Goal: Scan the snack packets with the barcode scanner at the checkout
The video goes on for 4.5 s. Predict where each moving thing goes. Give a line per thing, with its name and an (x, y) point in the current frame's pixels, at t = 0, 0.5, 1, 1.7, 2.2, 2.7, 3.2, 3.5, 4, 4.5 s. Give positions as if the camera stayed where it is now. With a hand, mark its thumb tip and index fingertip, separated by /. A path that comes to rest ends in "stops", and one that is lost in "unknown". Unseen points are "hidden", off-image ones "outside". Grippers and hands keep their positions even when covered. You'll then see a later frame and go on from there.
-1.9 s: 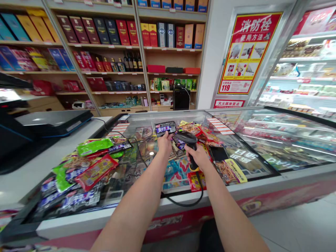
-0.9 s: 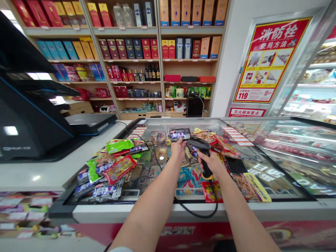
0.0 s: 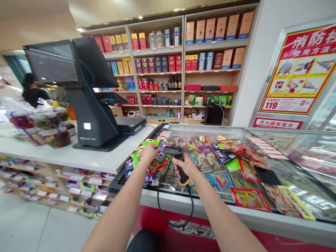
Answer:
black barcode scanner: (177, 157) (185, 156) (258, 168) (276, 177) (241, 153) (245, 155) (242, 155) (239, 156) (236, 157) (236, 157)
black and purple snack packet: (159, 150) (164, 157) (169, 163) stops
red snack packet: (250, 199) (250, 199) (242, 192) (224, 156) (214, 149) (216, 148) (209, 138) stops
left hand: (160, 149)/(157, 153) (168, 147)/(169, 143) (242, 180)/(230, 174) (221, 150)/(214, 149) (209, 149)/(211, 141) (212, 147)/(206, 145) (211, 145)/(207, 142) (205, 143)/(204, 143) stops
right hand: (170, 159)/(175, 162) (179, 158)/(183, 162) (248, 168)/(249, 173) (268, 176)/(264, 179) (235, 154)/(233, 155) (239, 156)/(238, 161) (235, 155)/(235, 159) (233, 158)/(232, 160) (229, 160)/(231, 163) (228, 161)/(232, 166)

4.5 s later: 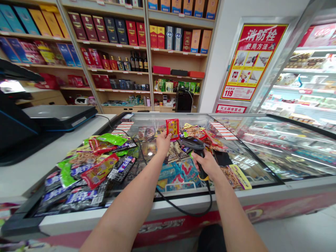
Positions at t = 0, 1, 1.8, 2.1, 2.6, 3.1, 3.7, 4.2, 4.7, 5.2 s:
black barcode scanner: (197, 148) (169, 148) (155, 150) (187, 143) (212, 143) (214, 142) (206, 134) (199, 144) (198, 147) (198, 147)
red snack packet: (173, 129) (144, 132) (125, 151) (126, 159) stops
black and purple snack packet: (181, 138) (181, 138) (181, 138) (182, 139) (184, 141) (179, 137) (171, 132) stops
left hand: (172, 134)/(172, 133) (143, 138)/(145, 137) (123, 147)/(121, 140) (162, 141)/(160, 139) (189, 143)/(176, 136) unknown
right hand: (189, 154)/(194, 157) (161, 152)/(167, 155) (147, 152)/(153, 157) (179, 144)/(182, 149) (205, 143)/(205, 150) (208, 143)/(207, 147) (198, 138)/(201, 143) (193, 146)/(195, 149) (191, 151)/(194, 153) (190, 150)/(194, 155)

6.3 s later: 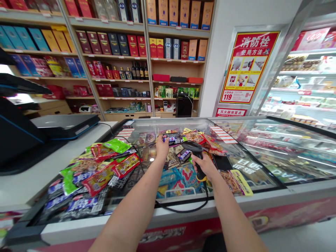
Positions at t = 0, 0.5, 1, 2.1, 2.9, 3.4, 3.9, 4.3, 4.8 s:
black barcode scanner: (196, 153) (183, 149) (150, 157) (191, 142) (208, 139) (191, 141) (189, 144) stops
black and purple snack packet: (172, 139) (158, 136) (109, 153) (101, 167) stops
black and purple snack packet: (184, 155) (184, 155) (184, 155) (184, 155) (176, 139) (163, 134) (166, 135) stops
left hand: (167, 138)/(166, 137) (154, 136)/(153, 135) (102, 154)/(100, 152) (165, 144)/(164, 142) (174, 140)/(171, 137) (158, 135)/(157, 135) (161, 136)/(160, 136) stops
right hand: (189, 156)/(194, 160) (176, 153)/(181, 154) (141, 163)/(149, 163) (184, 144)/(187, 146) (202, 143)/(203, 147) (184, 145)/(188, 147) (183, 151)/(188, 151) stops

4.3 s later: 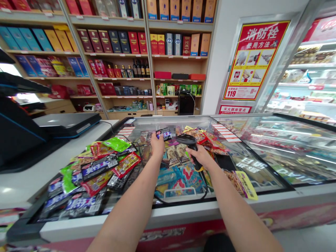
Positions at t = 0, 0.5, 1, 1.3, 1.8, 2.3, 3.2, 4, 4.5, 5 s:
black barcode scanner: (190, 143) (191, 144) (191, 143) (191, 144) (190, 144) (186, 143) (142, 151) (206, 140) (218, 144) (216, 146)
black and purple snack packet: (164, 134) (164, 135) (163, 135) (163, 136) (166, 135) (161, 134) (120, 155) (125, 162) stops
left hand: (161, 135)/(160, 134) (161, 135)/(160, 135) (161, 135)/(160, 135) (161, 136)/(160, 136) (161, 136)/(160, 136) (158, 134)/(158, 134) (110, 153)/(109, 143) (189, 152)/(183, 149) (190, 162)/(186, 150) (188, 164)/(185, 154)
right hand: (184, 151)/(189, 151) (184, 150)/(190, 151) (185, 149)/(190, 151) (184, 149)/(191, 153) (184, 150)/(189, 152) (180, 149)/(184, 150) (133, 159)/(142, 156) (198, 143)/(202, 147) (211, 147)/(211, 148) (210, 148)/(210, 149)

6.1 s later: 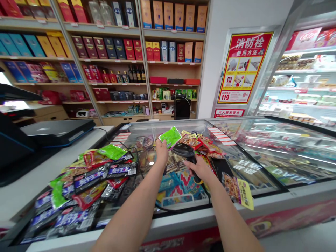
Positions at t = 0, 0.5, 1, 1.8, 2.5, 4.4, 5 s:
black barcode scanner: (187, 154) (190, 154) (190, 154) (173, 149) (121, 165) (198, 147) (199, 151)
bright green snack packet: hidden hidden (172, 137) (153, 138) (100, 158) (106, 160) (106, 160)
yellow-topped brown snack packet: (186, 138) (186, 138) (186, 138) (186, 138) (186, 138) (172, 142) (167, 143)
right hand: (182, 163)/(187, 162) (185, 161)/(189, 162) (185, 163)/(188, 163) (167, 158)/(174, 158) (112, 177)/(122, 171) (192, 151)/(194, 152) (194, 156)/(196, 157)

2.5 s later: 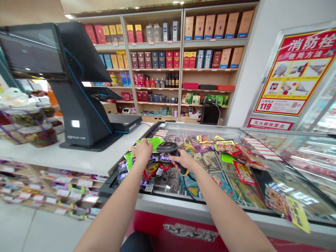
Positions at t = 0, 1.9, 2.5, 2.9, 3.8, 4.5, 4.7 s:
black barcode scanner: (172, 151) (240, 150) (240, 154) (238, 155) (239, 155) (238, 154) (234, 151)
yellow-topped brown snack packet: (219, 141) (209, 142) (204, 142) (206, 141) (208, 153) (197, 143) (199, 144)
left hand: (148, 144)/(148, 142) (205, 144)/(203, 143) (210, 147)/(201, 144) (210, 144)/(203, 143) (205, 151)/(203, 153) (195, 141)/(196, 144) (193, 141)/(192, 142)
right hand: (167, 158)/(171, 156) (233, 152)/(234, 154) (235, 158)/(235, 159) (234, 158)/(233, 159) (234, 158)/(235, 163) (233, 157)/(236, 162) (228, 155)/(230, 160)

